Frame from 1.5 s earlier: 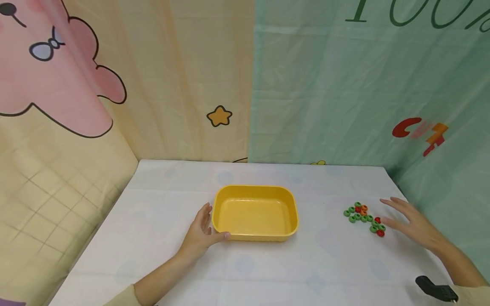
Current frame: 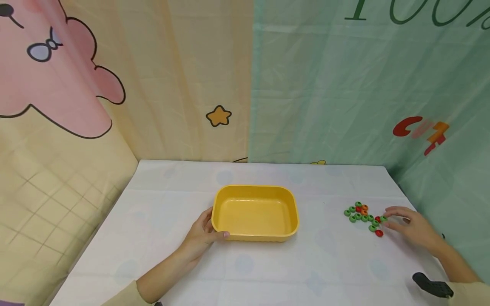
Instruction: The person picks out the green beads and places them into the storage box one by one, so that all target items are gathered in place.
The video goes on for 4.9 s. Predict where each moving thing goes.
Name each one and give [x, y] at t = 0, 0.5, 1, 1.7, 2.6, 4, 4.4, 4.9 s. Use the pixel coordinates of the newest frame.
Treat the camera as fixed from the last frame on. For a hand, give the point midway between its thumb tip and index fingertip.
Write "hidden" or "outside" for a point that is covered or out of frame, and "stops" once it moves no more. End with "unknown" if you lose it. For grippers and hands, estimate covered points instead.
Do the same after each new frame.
green bead: [383, 218] [369, 206] [351, 196] [319, 190] [294, 188] [256, 187] [242, 191] [231, 191]
right hand: [384, 221] [369, 209] [350, 198] [318, 193] [293, 191] [255, 190] [241, 194] [229, 194]

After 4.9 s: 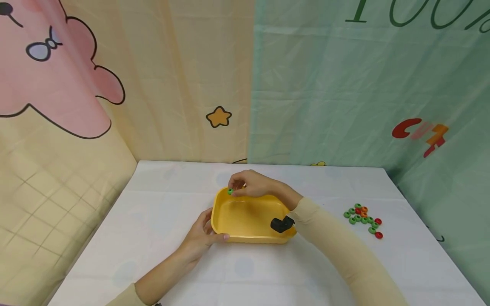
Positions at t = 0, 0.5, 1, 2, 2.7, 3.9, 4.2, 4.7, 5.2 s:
green bead: [230, 192] [229, 204] stops
right hand: [229, 195] [226, 191] [233, 190] [258, 184] [286, 184] [342, 192] [359, 200] [381, 218] [380, 227]

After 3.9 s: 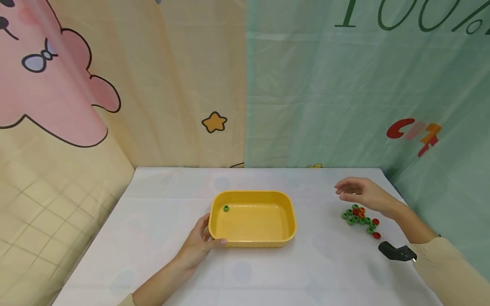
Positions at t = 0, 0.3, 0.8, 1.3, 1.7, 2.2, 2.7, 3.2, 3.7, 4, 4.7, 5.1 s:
green bead: [373, 226] [373, 226] [373, 226] [373, 226] [373, 224] [374, 221] [364, 212] [348, 203] [332, 196] [320, 194] [294, 187] [275, 184]
right hand: [338, 194] [355, 201] [378, 218] [377, 228] [373, 227] [373, 226] [362, 216] [346, 206] [331, 200] [319, 197] [295, 191] [275, 189]

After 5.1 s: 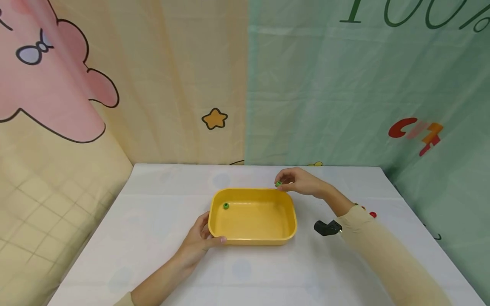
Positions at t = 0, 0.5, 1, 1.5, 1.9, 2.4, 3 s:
green bead: [278, 184] [262, 184] [247, 186] [242, 227] stops
right hand: [275, 187] [258, 188] [242, 192] [235, 192] [250, 188] [272, 188] [295, 189]

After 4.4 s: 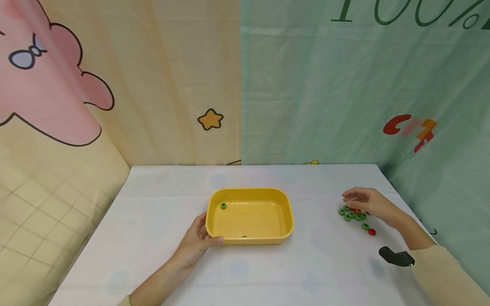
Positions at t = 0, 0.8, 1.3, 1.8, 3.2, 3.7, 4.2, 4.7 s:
green bead: [363, 217] [363, 217] [363, 217] [363, 217] [349, 203] [334, 201] [318, 197] [306, 192]
right hand: [345, 200] [368, 213] [367, 221] [363, 220] [346, 207] [333, 204] [317, 200] [304, 195]

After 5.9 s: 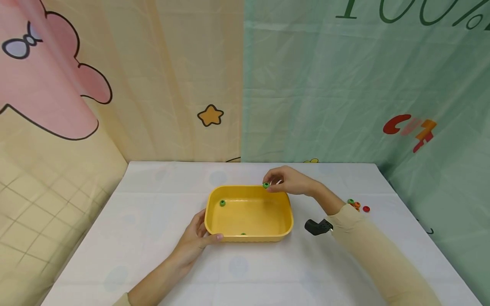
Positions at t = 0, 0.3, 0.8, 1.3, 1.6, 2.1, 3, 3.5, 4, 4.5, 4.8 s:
green bead: [266, 185] [256, 186] [247, 203] stops
right hand: [264, 189] [254, 190] [249, 189] [260, 189] [269, 189] [286, 189] [313, 192] [330, 196] [340, 201] [352, 208] [358, 214]

